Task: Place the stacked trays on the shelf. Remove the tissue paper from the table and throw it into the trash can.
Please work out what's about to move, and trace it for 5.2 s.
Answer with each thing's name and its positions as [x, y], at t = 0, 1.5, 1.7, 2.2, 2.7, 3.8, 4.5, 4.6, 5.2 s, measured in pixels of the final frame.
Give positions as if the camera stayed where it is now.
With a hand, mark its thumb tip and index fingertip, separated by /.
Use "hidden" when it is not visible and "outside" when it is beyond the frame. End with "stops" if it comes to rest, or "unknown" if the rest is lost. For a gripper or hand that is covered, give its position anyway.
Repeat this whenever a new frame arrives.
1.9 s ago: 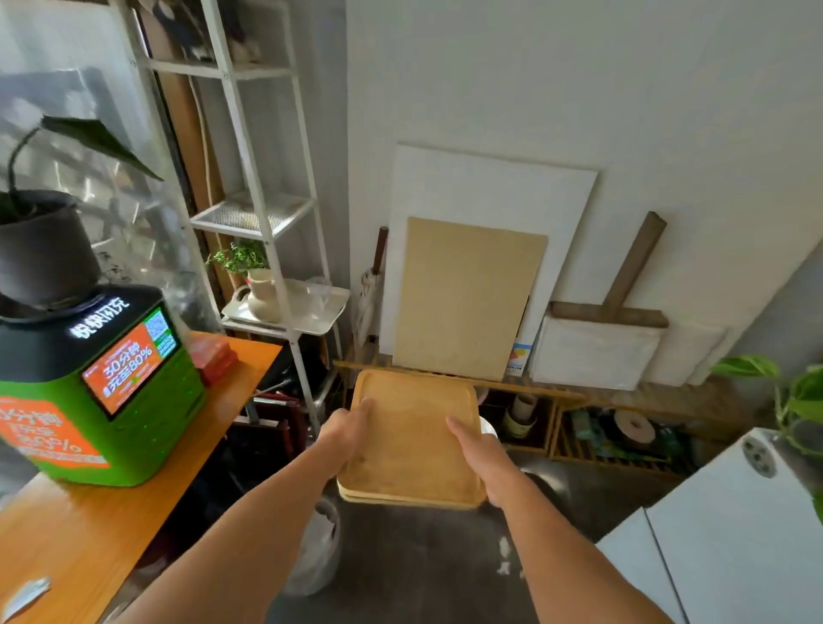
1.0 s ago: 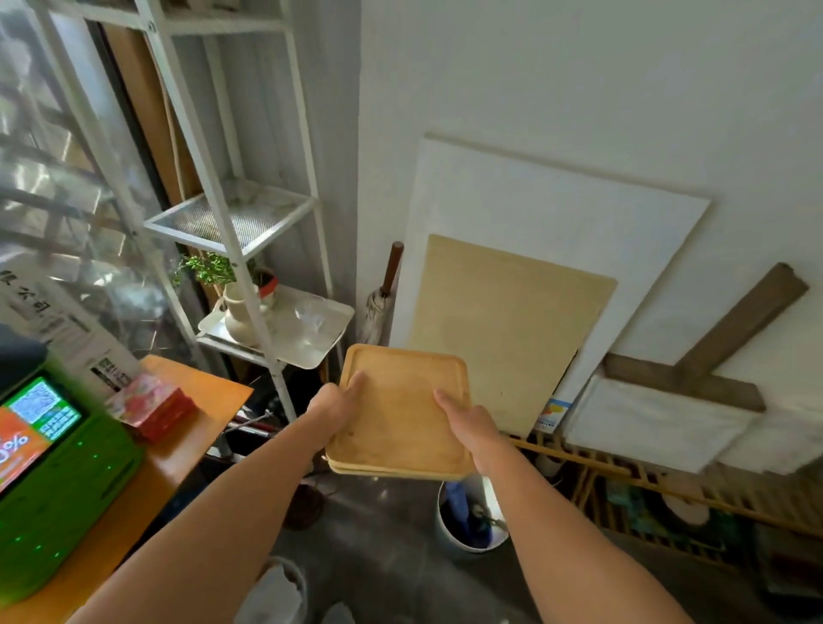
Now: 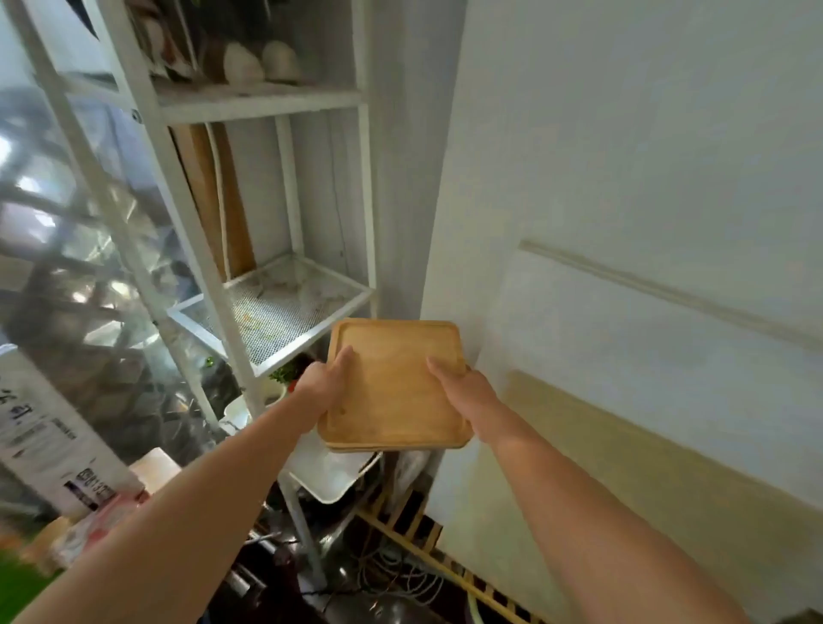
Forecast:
stack of wooden trays: [395, 383] [299, 291] [296, 293] [292, 295] [289, 299] [289, 296] [289, 296] [289, 296] hidden
left hand: [351, 343]/[336, 370] [243, 293]/[245, 328] [239, 291]/[240, 327] [236, 295]/[236, 321] [232, 299]/[235, 323] [280, 328]/[277, 338] outside outside unknown
right hand: [428, 353]/[447, 375] [300, 253]/[321, 271] [298, 259]/[316, 273] [299, 261]/[314, 275] [304, 264]/[310, 279] [332, 283]/[342, 285] outside outside outside

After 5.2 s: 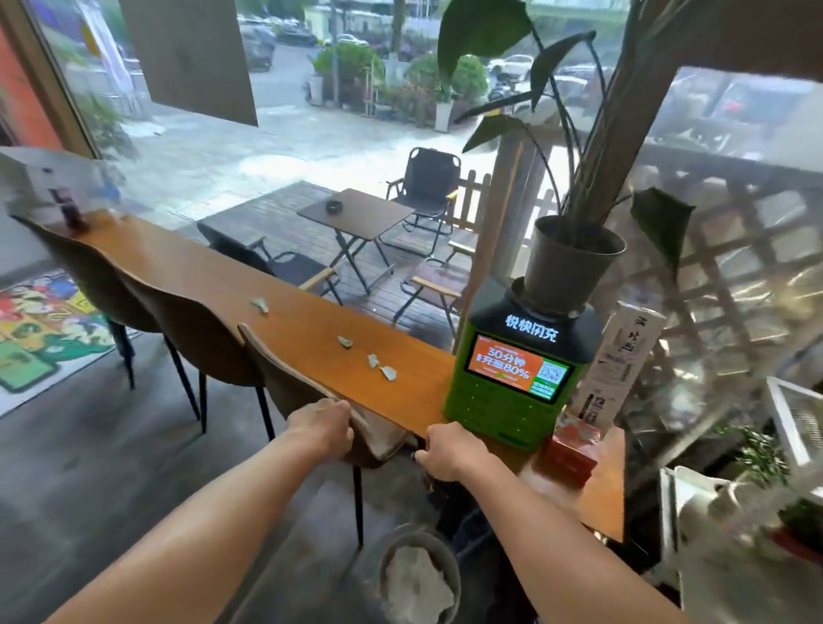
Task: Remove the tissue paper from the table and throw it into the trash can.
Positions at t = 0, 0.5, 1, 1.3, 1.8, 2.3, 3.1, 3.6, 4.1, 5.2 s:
twisted off-white tissue wad: [345, 342] [345, 342] [345, 342] [345, 342] [345, 342] [345, 342] [345, 342] [345, 342] [344, 341] [331, 352]
left hand: [348, 421]/[343, 415] [350, 413]/[346, 410] [311, 343]/[307, 348] [335, 343]/[332, 346] [359, 349]/[358, 351] [377, 356]/[384, 350] [360, 356]/[363, 356] [330, 333]/[336, 340] [312, 315]/[308, 312] [262, 306]/[264, 301]
right hand: [415, 450]/[427, 455] [400, 423]/[411, 429] [331, 376]/[340, 384] [367, 362]/[375, 371] [388, 361]/[393, 367] [388, 362]/[398, 364] [394, 366]/[387, 367] [362, 347]/[358, 349] [334, 331]/[343, 328] [325, 335]/[331, 340]

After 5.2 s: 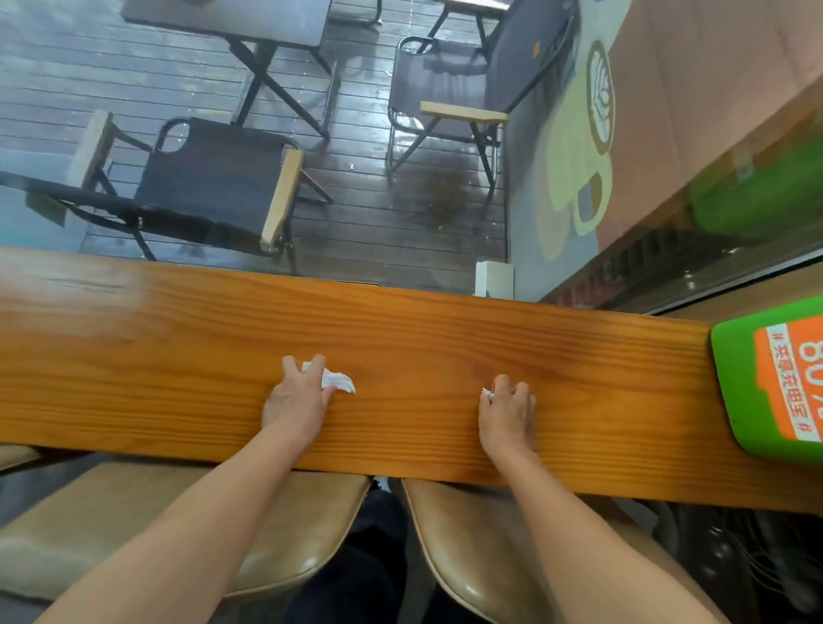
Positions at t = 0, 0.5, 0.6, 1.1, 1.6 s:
twisted off-white tissue wad: [487, 394] [530, 415] [540, 420] [598, 448] outside
long crumpled white tissue: [333, 380] [352, 404] hidden hidden hidden
left hand: [332, 382]/[319, 361] [367, 392]/[339, 419] [366, 390]/[347, 411] [549, 427]/[543, 414] outside
right hand: [488, 391]/[495, 389] [491, 408]/[479, 409] [491, 407]/[482, 414] [589, 450]/[606, 457] outside

